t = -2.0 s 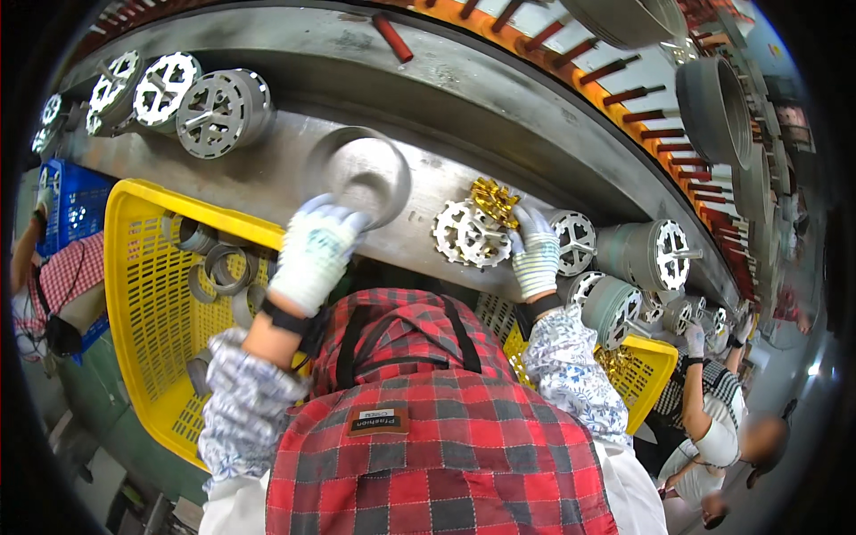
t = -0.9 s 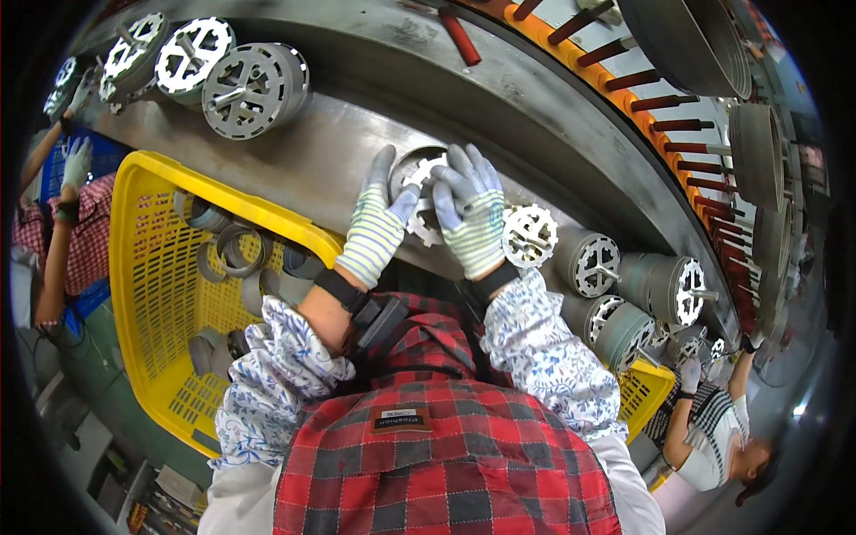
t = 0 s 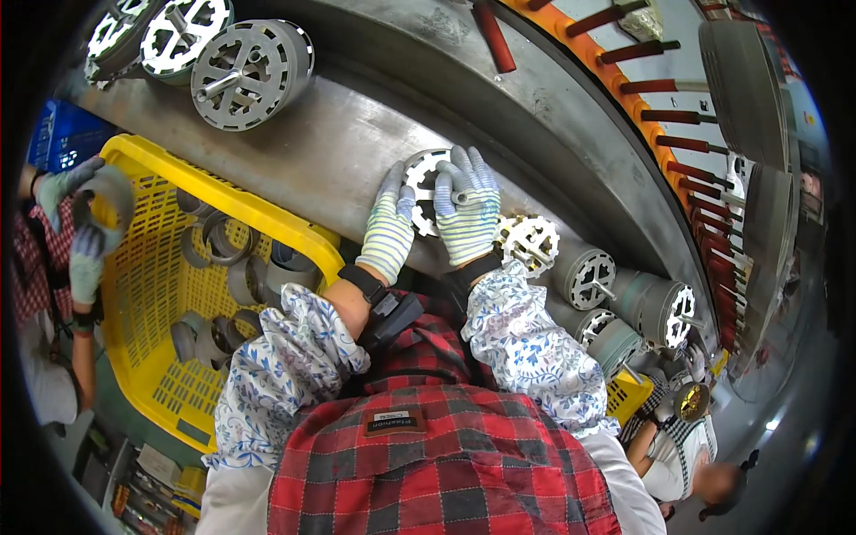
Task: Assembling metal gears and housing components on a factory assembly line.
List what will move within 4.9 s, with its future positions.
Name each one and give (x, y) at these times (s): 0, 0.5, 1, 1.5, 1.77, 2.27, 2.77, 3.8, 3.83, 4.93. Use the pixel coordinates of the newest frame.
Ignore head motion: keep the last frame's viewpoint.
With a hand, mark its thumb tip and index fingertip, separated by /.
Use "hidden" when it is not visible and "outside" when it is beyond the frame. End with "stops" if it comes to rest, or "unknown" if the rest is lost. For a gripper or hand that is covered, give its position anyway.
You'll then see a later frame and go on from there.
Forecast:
gray metal housing ring: (431, 190) (406, 179) (695, 392) (653, 357) (654, 341) (654, 340) (654, 340) hidden hidden hidden
notched metal gear with shaft: (436, 194) (411, 180) (680, 420) (659, 364) (658, 341) (659, 340) (659, 340) (659, 340) (659, 340) hidden
notched metal gear with shaft: (531, 246) (531, 246) (531, 246) (521, 242) (518, 240) (497, 226) (475, 204) (505, 161) (487, 154) (421, 136)
notched metal gear with shaft: hidden hidden hidden (506, 371) (506, 371) (506, 371) (504, 377) (558, 306) (552, 297) (545, 265)
left hand: (408, 189)/(400, 165) (390, 194)/(392, 176) (436, 242)/(457, 213) (482, 248)/(509, 240) (482, 251)/(506, 241) (480, 227)/(489, 219) (469, 211)/(471, 203) (519, 141)/(529, 136) (502, 133)/(514, 129) (257, 246)/(255, 239)
right hand: (441, 180)/(444, 168) (416, 182)/(429, 162) (682, 411)/(699, 396) (672, 361)/(669, 355) (668, 340)/(668, 341) (530, 373)/(529, 372) (517, 376)/(515, 376) (561, 308)/(565, 306) (553, 296)/(557, 296) (549, 275)/(556, 263)

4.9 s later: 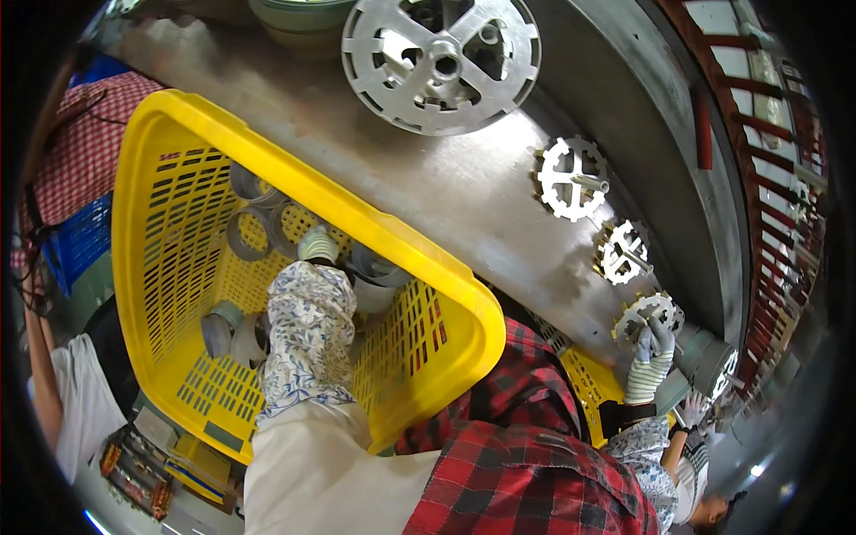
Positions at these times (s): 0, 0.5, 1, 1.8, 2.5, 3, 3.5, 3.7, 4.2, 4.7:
notched metal gear with shaft: (647, 325) (602, 327) (637, 374) (600, 323) (592, 315) (707, 466) hidden hidden hidden hidden
gray metal housing ring: hidden (321, 298) (576, 304) (596, 316) (590, 311) (713, 445) hidden hidden hidden hidden
left hand: (328, 235)/(325, 227) (252, 326)/(265, 315) (561, 262)/(562, 252) (577, 316)/(572, 282) (569, 302)/(569, 275) (628, 257)/(644, 233) (594, 279)/(600, 263) (509, 296)/(505, 267) (332, 224)/(326, 214) (314, 188)/(305, 184)
right hand: (645, 333)/(650, 322) (599, 327)/(606, 321) (635, 373)/(641, 369) (601, 329)/(615, 329) (595, 325)/(607, 317) (701, 471)/(701, 463) (681, 359)/(676, 353) (686, 377)/(684, 372) (708, 408)/(726, 390) (621, 247)/(634, 239)

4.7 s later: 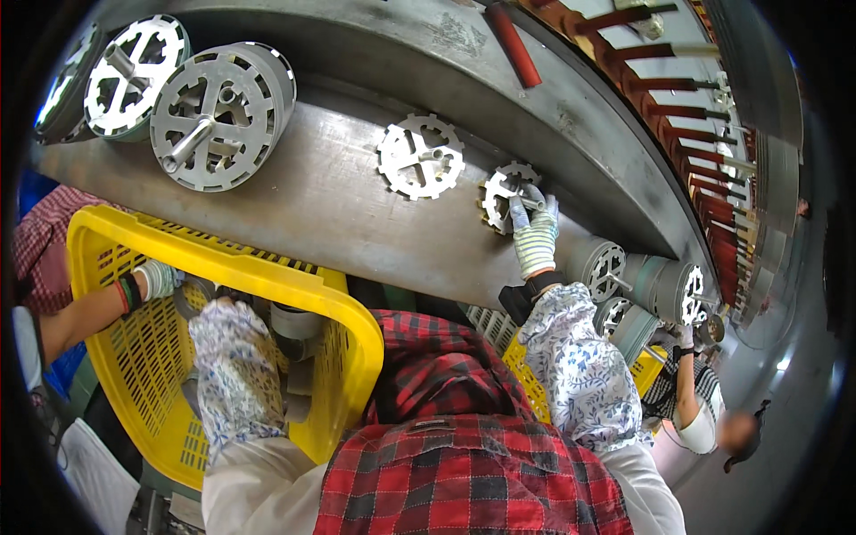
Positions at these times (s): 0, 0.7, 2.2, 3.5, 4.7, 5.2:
notched metal gear with shaft: (512, 198) (595, 302) (538, 250) (541, 251) (723, 397) hidden
gray metal housing ring: hidden (518, 253) (530, 244) (532, 246) (719, 364) hidden
left hand: (222, 250)/(215, 248) (495, 289)/(497, 290) (500, 250)/(493, 220) (510, 251)/(500, 221) (437, 242)/(422, 187) (175, 366)/(153, 346)
right hand: (511, 202)/(525, 189) (594, 293)/(594, 288) (537, 253)/(541, 247) (540, 255)/(546, 250) (707, 397)/(716, 386) (670, 286)/(662, 286)

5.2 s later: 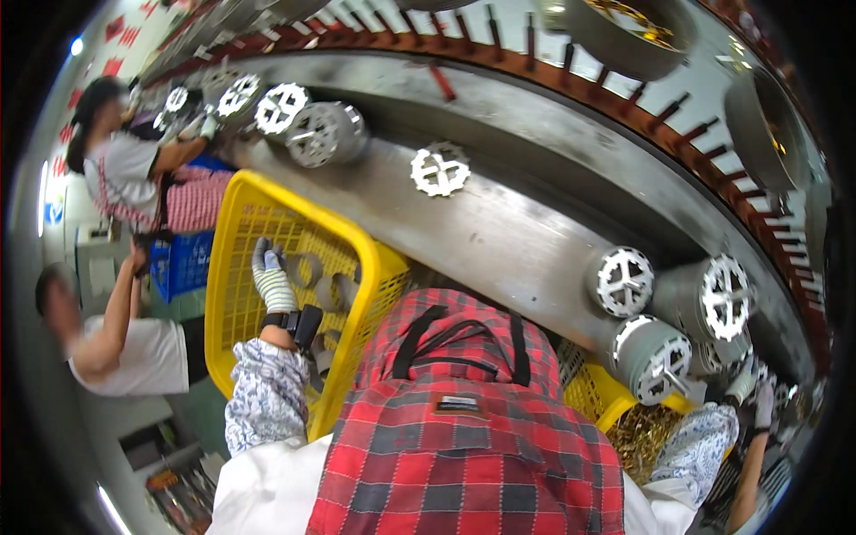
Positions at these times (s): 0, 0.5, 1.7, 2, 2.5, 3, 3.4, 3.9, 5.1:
notched metal gear with shaft: (440, 170) (440, 170) (540, 282) (506, 239) (505, 241) (505, 241) (507, 240) (508, 239) (516, 235)
dark gray metal housing ring: hidden (384, 271) (520, 253) (509, 244) (506, 241) (506, 242) (509, 240) (511, 237) (518, 235)
left hand: (264, 256)/(258, 244) (362, 289)/(359, 279) (484, 220)/(495, 221) (472, 229)/(482, 220) (482, 237)/(486, 224) (485, 238)/(486, 222) (487, 241)/(485, 223) (500, 253)/(486, 229) (507, 255)/(492, 230)
right hand: (749, 351)/(742, 354) (693, 251)/(721, 226) (549, 282)/(559, 281) (509, 240)/(519, 240) (502, 242)/(512, 239) (505, 240)/(513, 241) (510, 240)/(517, 240) (514, 238)/(521, 235) (520, 236)/(528, 233)

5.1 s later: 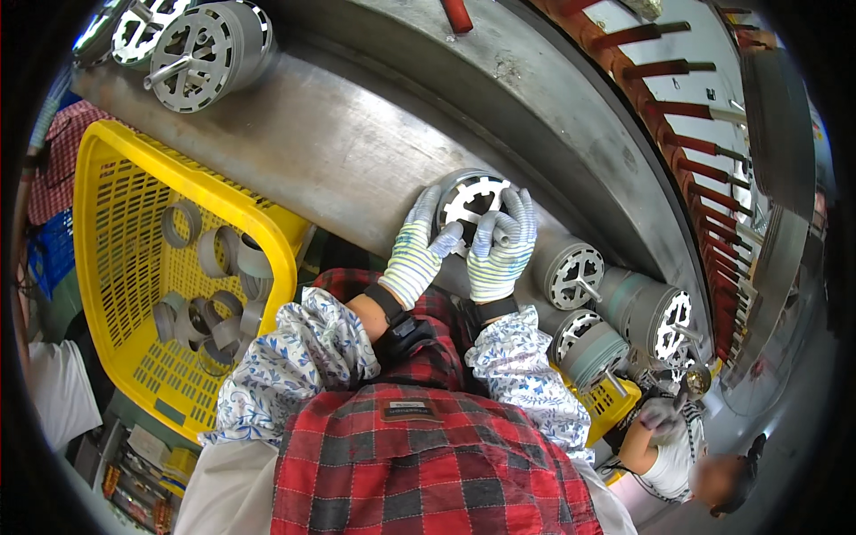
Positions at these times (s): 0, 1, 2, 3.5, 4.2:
notched metal gear with shaft: (477, 214) (460, 216) (563, 377) (615, 317) (622, 341)
dark gray metal housing ring: (472, 207) (460, 211) (611, 391) (603, 324) hidden
left hand: (454, 229)/(432, 190) (439, 221)/(424, 189) (301, 216)/(305, 174) (189, 318)/(179, 301) (220, 274)/(211, 268)
right hand: (484, 217)/(496, 216) (471, 220)/(480, 217) (626, 468)/(636, 453) (636, 339)/(633, 338) (610, 372)/(622, 365)

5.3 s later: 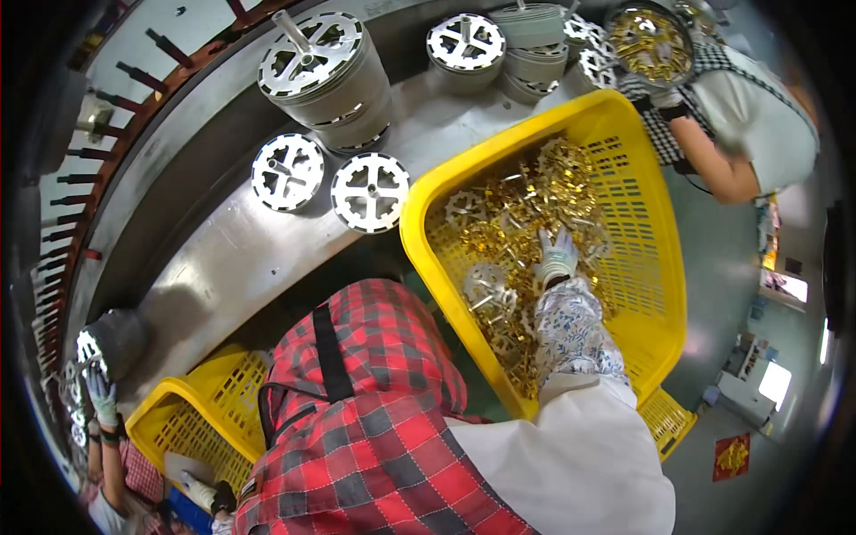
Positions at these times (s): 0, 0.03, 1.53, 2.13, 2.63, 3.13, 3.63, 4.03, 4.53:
gray metal housing ring: (189, 471) (178, 466) (216, 277) (184, 300) (184, 300) (184, 300) (184, 300) (184, 300) (227, 296)
bunch of gears with gold clips: (551, 221) (552, 224) (163, 251) (208, 221) (216, 215) (212, 219) (159, 264) stops
notched metal gear with shaft: hidden hidden (263, 328) (264, 314) (285, 289) (248, 304) (204, 328) (220, 338) (215, 279)
left hand: (136, 436)/(128, 434) (147, 447)/(142, 446) (239, 303)/(245, 297) (261, 322)/(258, 303) (280, 288)/(261, 261) (253, 318)/(247, 297) (207, 331)/(196, 322) (208, 333)/(201, 321) (223, 314)/(207, 300)
right hand: (535, 267)/(543, 234) (538, 266)/(543, 232) (290, 298)/(237, 239) (255, 212)/(225, 209) (284, 215)/(228, 194) (272, 211)/(231, 208) (231, 322)/(193, 309) (229, 334)/(218, 317) (210, 273)/(213, 268)

